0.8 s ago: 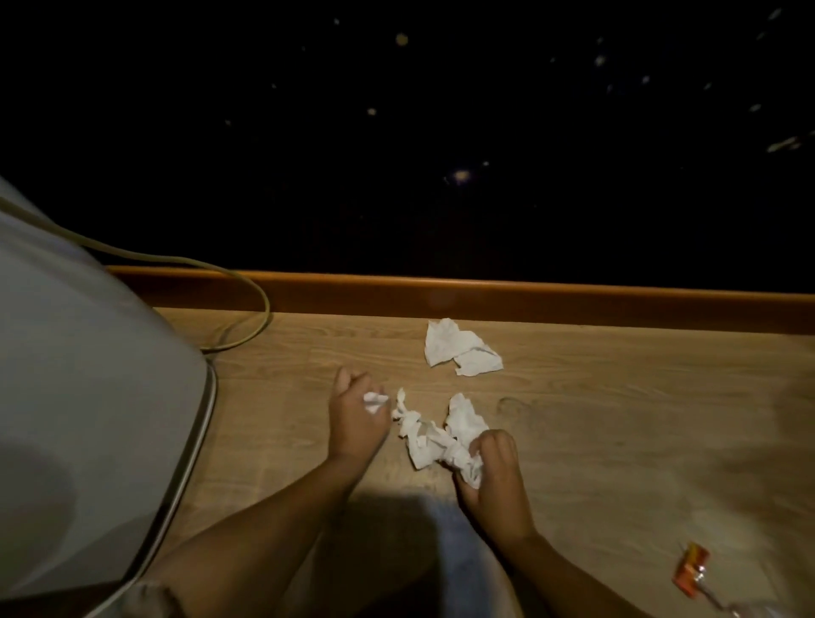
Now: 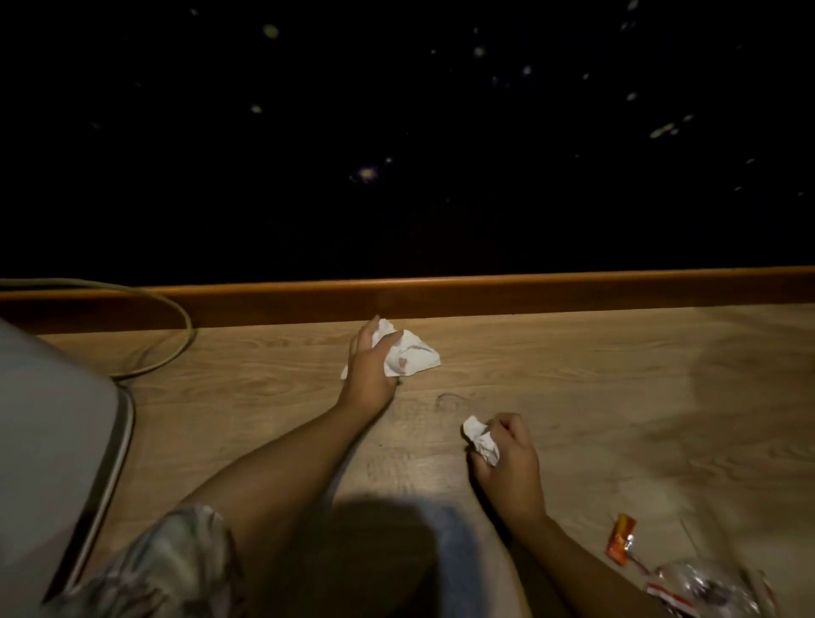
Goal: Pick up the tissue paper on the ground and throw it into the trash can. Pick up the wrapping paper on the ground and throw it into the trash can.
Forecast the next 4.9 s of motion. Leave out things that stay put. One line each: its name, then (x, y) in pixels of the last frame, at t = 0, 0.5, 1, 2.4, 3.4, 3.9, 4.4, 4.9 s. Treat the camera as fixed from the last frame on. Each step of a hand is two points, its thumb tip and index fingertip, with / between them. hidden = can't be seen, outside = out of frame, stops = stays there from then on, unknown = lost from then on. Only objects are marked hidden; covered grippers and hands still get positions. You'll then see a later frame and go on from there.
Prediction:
crumpled white tissue: (480, 438) (595, 373) outside hidden hidden hidden hidden hidden
crumpled white tissue: (407, 352) (487, 364) outside hidden hidden hidden hidden hidden
clear and brown plastic wrapper: (707, 591) (707, 591) (707, 591) (707, 591) outside (801, 616) outside outside
small orange candy wrapper: (621, 539) (621, 539) (621, 539) (621, 539) (624, 568) outside stops
left hand: (398, 365)/(401, 335) (491, 376)/(498, 344) outside outside outside/(661, 592) (790, 599)/(782, 570) outside/(799, 486) outside
right hand: (474, 453)/(478, 441) (555, 376)/(579, 372) outside outside outside/(713, 603) outside/(814, 591) outside outside

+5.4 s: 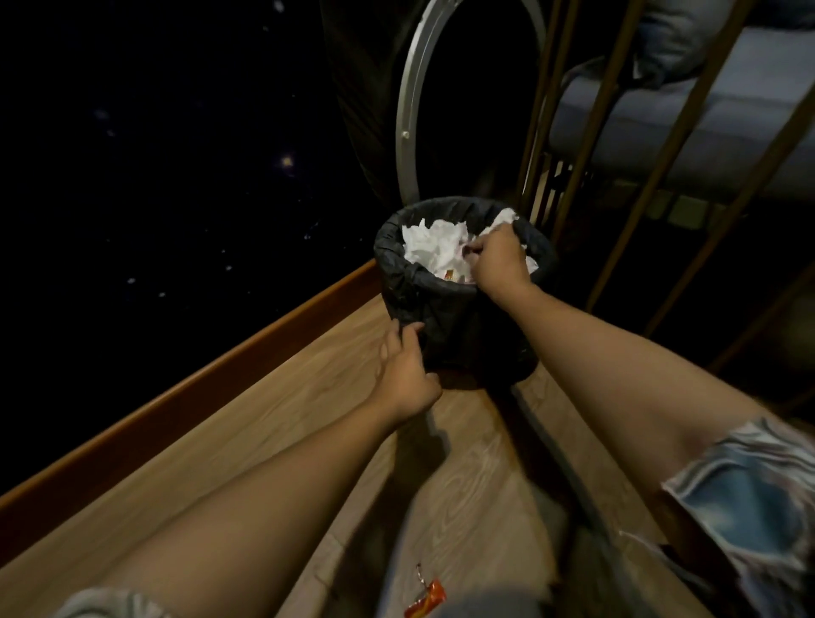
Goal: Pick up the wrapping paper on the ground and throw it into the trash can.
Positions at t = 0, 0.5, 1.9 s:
clear and brown plastic wrapper: (474, 248) (476, 235) (471, 224)
small orange candy wrapper: (425, 600) (425, 600) (451, 276)
left hand: (438, 376)/(420, 322) (459, 412)/(423, 341) (450, 294)/(456, 288)
right hand: (470, 248)/(471, 247) (468, 244)/(469, 250) (494, 306)/(508, 267)

